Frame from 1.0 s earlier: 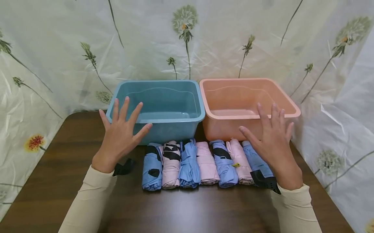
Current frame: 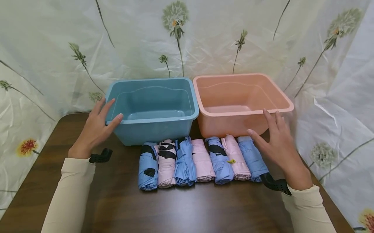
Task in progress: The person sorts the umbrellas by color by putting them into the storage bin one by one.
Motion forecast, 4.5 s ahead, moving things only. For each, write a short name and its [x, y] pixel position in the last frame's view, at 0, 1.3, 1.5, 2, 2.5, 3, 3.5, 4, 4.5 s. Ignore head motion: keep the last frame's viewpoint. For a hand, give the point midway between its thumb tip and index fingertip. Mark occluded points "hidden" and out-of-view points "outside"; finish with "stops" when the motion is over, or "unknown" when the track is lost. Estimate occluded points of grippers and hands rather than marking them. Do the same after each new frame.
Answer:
right hand: [261, 120] [256, 138] [255, 141] [253, 145] [253, 146] [252, 147] [252, 147] [254, 147] [259, 146]

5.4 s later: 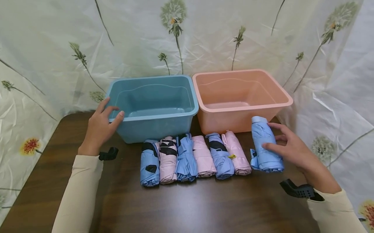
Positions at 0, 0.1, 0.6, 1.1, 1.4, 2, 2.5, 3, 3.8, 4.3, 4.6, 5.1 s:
plain blue folded umbrella: [266, 145] [265, 144] [259, 141] [246, 125] [236, 116] [220, 104] [208, 95] [196, 91] [186, 91] [162, 111] stops
right hand: [271, 132] [270, 131] [262, 127] [250, 112] [240, 103] [225, 92] [214, 84] [203, 81] [194, 80] [193, 82] [196, 83] [201, 84]

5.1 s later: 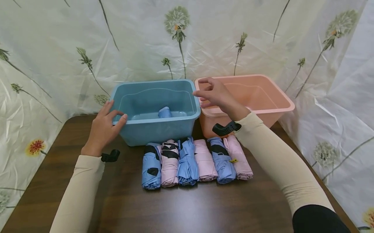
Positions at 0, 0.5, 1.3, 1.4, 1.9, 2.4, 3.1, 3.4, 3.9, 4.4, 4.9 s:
right hand: [203, 89] [210, 91] [222, 102] [224, 104] [233, 115] [239, 128] [244, 138] [244, 140] [242, 145] [241, 143] [239, 142]

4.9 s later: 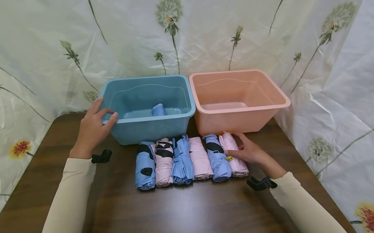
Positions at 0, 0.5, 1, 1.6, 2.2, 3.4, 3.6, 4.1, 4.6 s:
pale pink folded umbrella: [234, 155] [234, 154] [235, 154] [238, 153] [241, 149] [247, 146] [248, 145] [250, 144] [251, 143]
right hand: [234, 139] [234, 139] [236, 139] [240, 139] [244, 137] [249, 132] [250, 132] [253, 131] [253, 129]

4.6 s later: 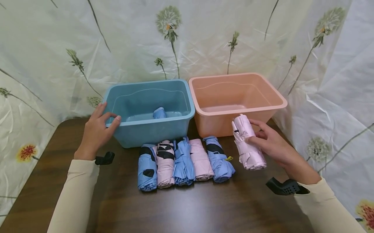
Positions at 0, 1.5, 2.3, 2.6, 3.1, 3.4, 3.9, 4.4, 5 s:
pale pink folded umbrella: [249, 142] [256, 125] [251, 111] [248, 105] [242, 96] [240, 91] [234, 87] [229, 85] [224, 86]
right hand: [251, 129] [260, 112] [257, 98] [253, 93] [247, 83] [245, 81] [240, 76] [236, 76] [231, 77]

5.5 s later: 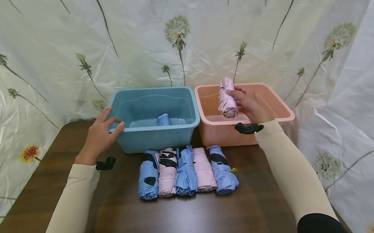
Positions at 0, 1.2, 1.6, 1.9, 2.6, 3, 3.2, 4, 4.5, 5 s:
pale pink folded umbrella: [228, 98] [226, 105] [225, 106] [225, 106] [225, 107] [212, 115] stops
right hand: [234, 90] [230, 101] [230, 103] [230, 104] [230, 105] [233, 103] [232, 102] [232, 102] [230, 101] [231, 97]

